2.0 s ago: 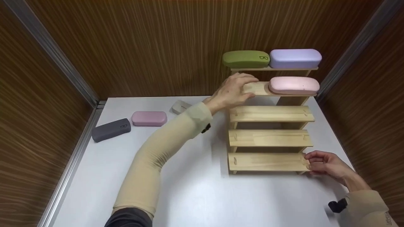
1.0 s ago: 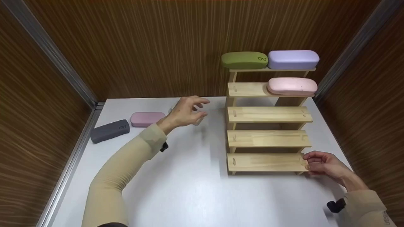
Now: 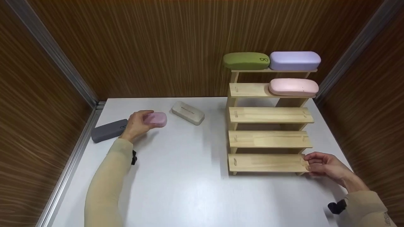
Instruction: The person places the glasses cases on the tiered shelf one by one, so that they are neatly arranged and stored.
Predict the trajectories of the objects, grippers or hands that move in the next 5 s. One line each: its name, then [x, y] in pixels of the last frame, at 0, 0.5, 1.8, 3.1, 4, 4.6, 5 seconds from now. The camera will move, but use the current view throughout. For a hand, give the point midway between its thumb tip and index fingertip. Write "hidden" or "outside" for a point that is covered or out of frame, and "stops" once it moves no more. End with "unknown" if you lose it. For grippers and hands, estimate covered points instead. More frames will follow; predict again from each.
mauve-pink glasses case: [150, 120] [150, 119] [155, 123] [162, 117] [181, 106] [202, 97] [222, 91]
left hand: [160, 117] [156, 117] [155, 123] [161, 117] [180, 105] [200, 97] [219, 90]

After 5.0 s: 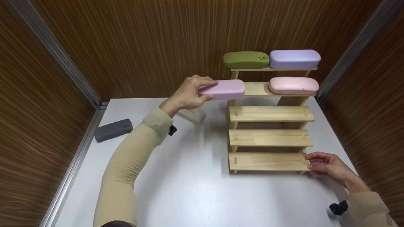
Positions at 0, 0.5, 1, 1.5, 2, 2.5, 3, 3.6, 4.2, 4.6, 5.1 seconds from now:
mauve-pink glasses case: [222, 90] [238, 86] [244, 85] stops
left hand: [219, 89] [235, 85] [242, 83] [243, 84] [243, 84] [239, 83] [219, 82] [198, 96] [194, 109] [200, 114] [196, 115]

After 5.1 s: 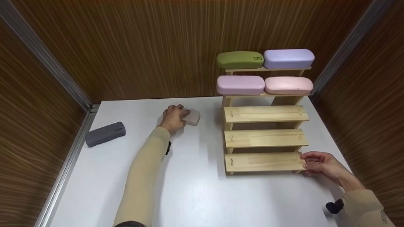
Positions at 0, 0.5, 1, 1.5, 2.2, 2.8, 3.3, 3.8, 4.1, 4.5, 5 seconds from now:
off-white glasses case with lettering: [184, 117] [184, 120] [183, 125] [183, 126] [189, 122] [201, 115] [222, 113] [248, 115] [264, 116] [280, 114] [289, 113]
left hand: [191, 116] [188, 121] [186, 124] [185, 125] [191, 121] [202, 114] [222, 112] [247, 114] [262, 115] [280, 113] [292, 113]

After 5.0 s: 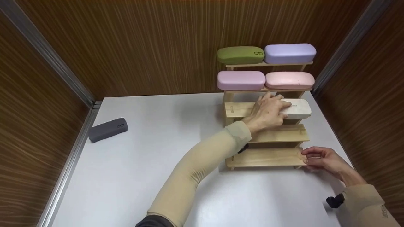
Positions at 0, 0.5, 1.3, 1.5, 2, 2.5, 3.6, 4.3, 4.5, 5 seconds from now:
left hand: [293, 109] [298, 107] [297, 104] [294, 107] [276, 115] [236, 118] [137, 113] [122, 124] [120, 125] [116, 131]

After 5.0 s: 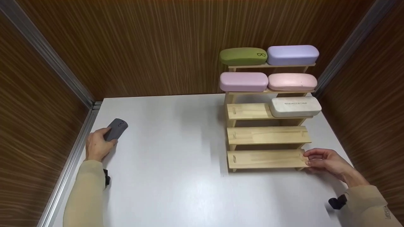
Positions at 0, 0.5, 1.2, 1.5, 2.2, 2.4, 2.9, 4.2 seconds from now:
dark gray glasses case: [112, 133] [117, 135] [141, 125] [154, 122] [180, 116] [188, 114] [214, 111] [252, 108]
left hand: [116, 132] [121, 132] [144, 123] [157, 121] [183, 115] [191, 113] [217, 110] [255, 109]

